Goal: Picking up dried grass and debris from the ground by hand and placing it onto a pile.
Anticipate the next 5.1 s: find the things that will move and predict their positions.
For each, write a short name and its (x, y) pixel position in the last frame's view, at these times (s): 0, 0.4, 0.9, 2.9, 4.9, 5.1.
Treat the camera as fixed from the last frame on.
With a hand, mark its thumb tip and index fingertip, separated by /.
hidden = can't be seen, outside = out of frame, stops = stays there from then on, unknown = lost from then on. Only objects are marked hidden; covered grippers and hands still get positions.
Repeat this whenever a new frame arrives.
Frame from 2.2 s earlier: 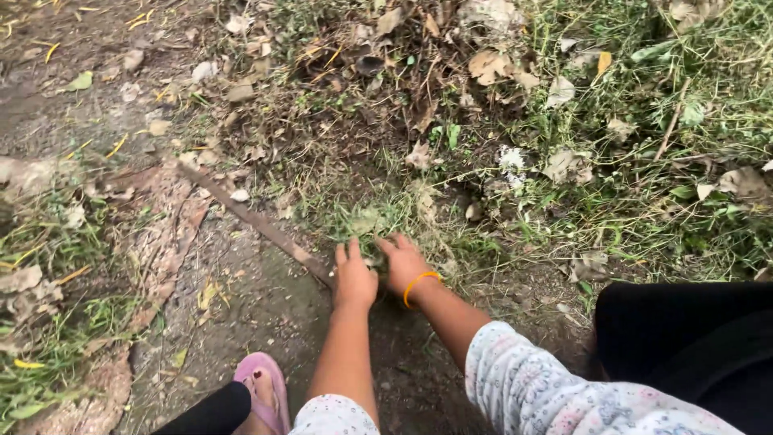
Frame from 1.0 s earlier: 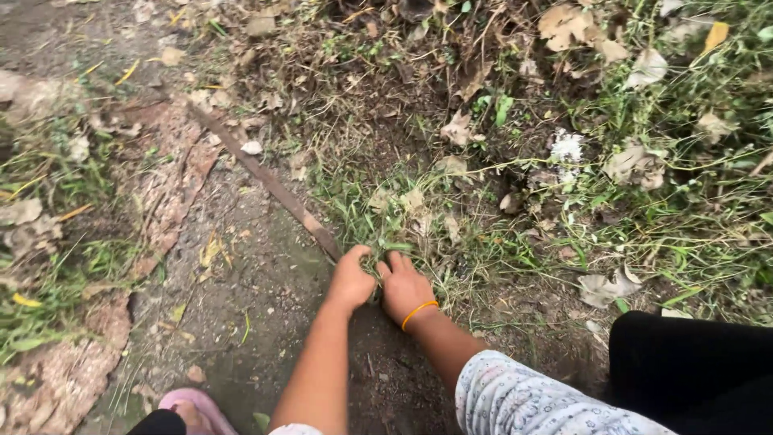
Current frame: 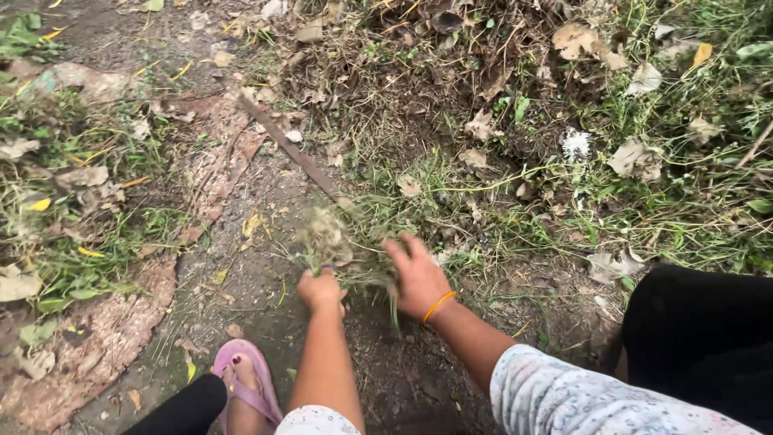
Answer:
bunch of grass with dry leaves: (332, 248) (343, 255) (343, 265) (268, 309) (242, 294) (261, 281)
left hand: (330, 263)/(325, 262) (308, 276)/(305, 271) (322, 286)/(320, 270) (242, 324)/(240, 317) (249, 326)/(236, 331) (249, 303)/(241, 293)
right hand: (396, 283)/(381, 247) (406, 249)/(413, 223) (344, 317)/(324, 245) (408, 220)/(421, 183) (358, 303)/(343, 274) (359, 318)/(322, 303)

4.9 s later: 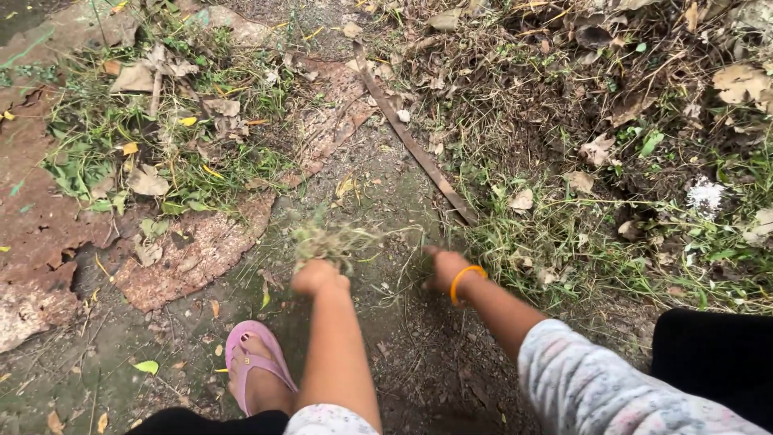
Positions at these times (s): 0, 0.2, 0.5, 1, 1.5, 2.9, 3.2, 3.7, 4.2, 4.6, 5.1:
bunch of grass with dry leaves: (326, 244) (348, 237) (378, 253) (385, 244) (364, 244) (371, 221) (370, 234) (323, 245) (352, 253) (365, 247) (351, 250)
left hand: (325, 274)/(312, 275) (333, 253)/(327, 242) (358, 261)/(354, 253) (378, 251)/(371, 250) (359, 242)/(357, 229) (332, 222)/(356, 226) (361, 218)/(372, 219) (314, 246)/(305, 239) (340, 252)/(337, 239) (357, 242)/(364, 238) (337, 240)/(337, 241)
right hand: (433, 283)/(424, 252) (432, 297)/(400, 273) (413, 292)/(413, 293) (392, 288)/(382, 277) (387, 271)/(349, 210) (380, 215)/(375, 207) (388, 242)/(376, 202) (382, 280)/(382, 269) (381, 232)/(374, 227) (364, 265)/(364, 233) (354, 258)/(355, 234)

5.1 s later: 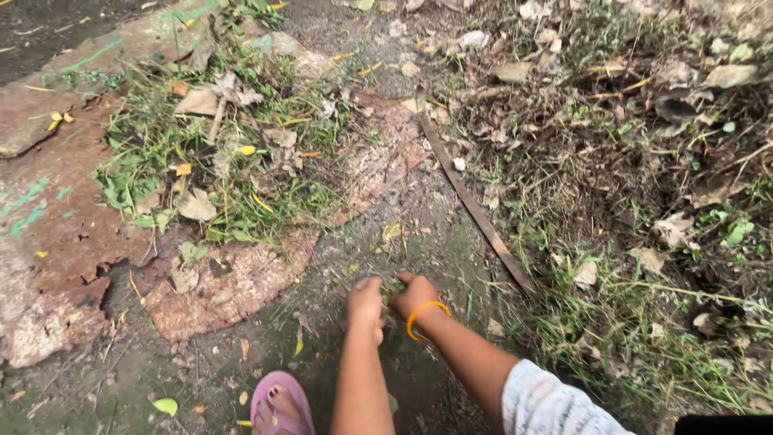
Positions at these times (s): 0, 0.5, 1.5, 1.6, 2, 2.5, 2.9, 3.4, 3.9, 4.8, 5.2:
bunch of grass with dry leaves: (390, 290) (215, 138) hidden hidden hidden hidden hidden hidden hidden hidden hidden
bunch of green grass stems: hidden hidden (552, 326) (552, 326) (573, 325) (538, 340) (490, 326) (421, 315) (425, 293) (446, 311) (479, 320)
left hand: (377, 278)/(375, 277) (221, 159)/(201, 153) (512, 329)/(491, 296) (540, 343)/(513, 299) (549, 345)/(542, 309) (482, 326)/(487, 313) (423, 320)/(423, 318) (405, 327)/(402, 317) (441, 349)/(418, 291) (427, 320)/(432, 322) (450, 323)/(451, 325)
right hand: (392, 299)/(396, 273) (275, 178)/(278, 148) (552, 359)/(540, 290) (568, 365)/(555, 296) (566, 330)/(554, 315) (566, 348)/(548, 329) (609, 343)/(609, 340) (561, 305)/(544, 271) (478, 325)/(476, 327) (508, 343)/(501, 334) (541, 325)/(538, 328)

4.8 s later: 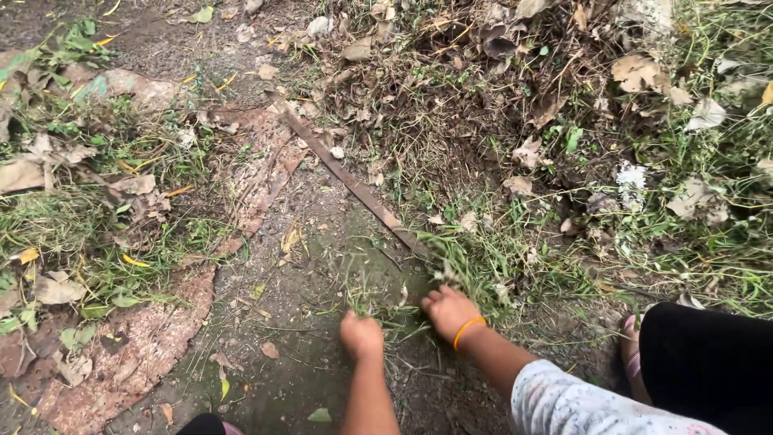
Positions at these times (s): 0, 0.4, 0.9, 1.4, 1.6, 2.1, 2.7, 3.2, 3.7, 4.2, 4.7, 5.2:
bunch of green grass stems: (368, 304) (399, 302) (323, 314) (364, 322) (382, 309) (348, 283) (330, 292) (276, 330) outside hidden hidden hidden
left hand: (361, 316)/(366, 316) (382, 311)/(384, 313) (313, 328)/(312, 324) (350, 320)/(352, 317) (378, 316)/(381, 312) (355, 283)/(345, 273) (353, 311)/(309, 292) (282, 334)/(285, 330) (13, 225)/outside (177, 261)/(127, 264) (326, 298)/(301, 280) (447, 318)/(431, 285)
right hand: (436, 310)/(430, 305) (464, 282)/(464, 286) (500, 262)/(502, 265) (411, 281)/(409, 251) (402, 312)/(365, 278) (356, 290)/(361, 273) (347, 293)/(341, 275) (311, 309)/(313, 306) (72, 231)/(110, 167) (196, 265)/(204, 226) (346, 291)/(339, 266) (480, 286)/(470, 260)

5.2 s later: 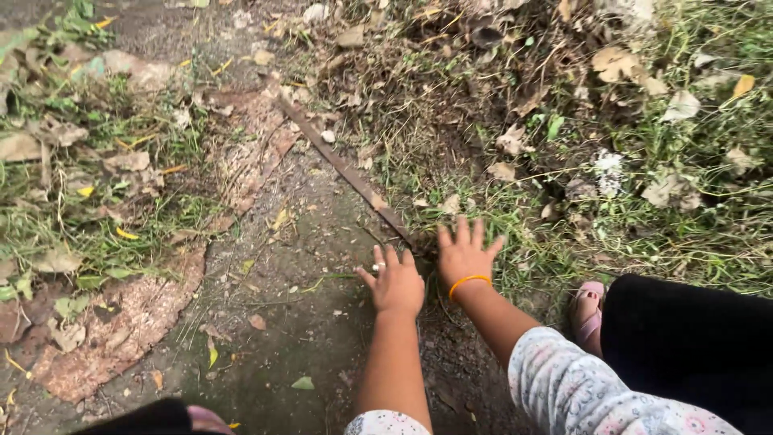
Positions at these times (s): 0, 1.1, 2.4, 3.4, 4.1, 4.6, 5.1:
clump of green grass: (441, 242) (404, 248) (375, 278) (295, 306) (307, 305) (292, 322) (290, 304)
left hand: (416, 279)/(403, 250) (404, 277)/(388, 257) (338, 289)/(335, 277) (329, 343)/(297, 324) (315, 344)/(299, 314) (263, 352)/(260, 344) (283, 332)/(279, 321)
right hand: (448, 250)/(440, 227) (408, 272)/(399, 262) (443, 290)/(439, 286) (361, 306)/(343, 259) (326, 340)/(324, 336) (391, 305)/(386, 305) (323, 307)/(322, 260)

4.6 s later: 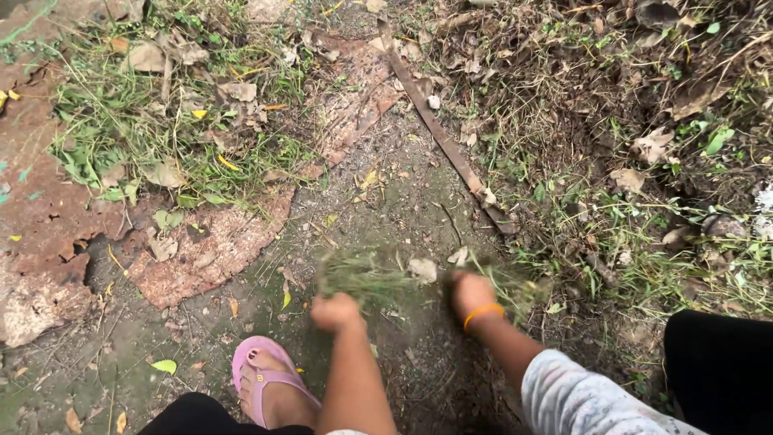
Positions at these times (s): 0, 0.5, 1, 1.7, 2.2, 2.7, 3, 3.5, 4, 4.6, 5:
clump of green grass: (362, 278) (368, 262) (385, 287) (180, 85) hidden hidden hidden hidden hidden hidden hidden
small twigs and leaf scraps: hidden hidden hidden hidden (372, 192) (372, 192) (372, 192) (372, 192) (372, 192) (381, 199) (409, 251)
left hand: (332, 299)/(329, 291) (357, 287)/(355, 276) (380, 290)/(363, 277) (181, 146)/(140, 149) (383, 286)/(360, 255) (366, 265)/(338, 244) (337, 246)/(303, 238) (337, 216)/(301, 210) (337, 203)/(301, 200) (411, 238)/(378, 201) (429, 304)/(408, 267)
right hand: (464, 286)/(458, 285) (406, 275)/(416, 228) (388, 304)/(382, 287) (261, 123)/(249, 68) (427, 281)/(407, 245) (445, 232)/(437, 209) (420, 224)/(424, 195) (394, 169)/(404, 147) (379, 142)/(388, 120) (393, 213)/(383, 196) (426, 280)/(415, 262)

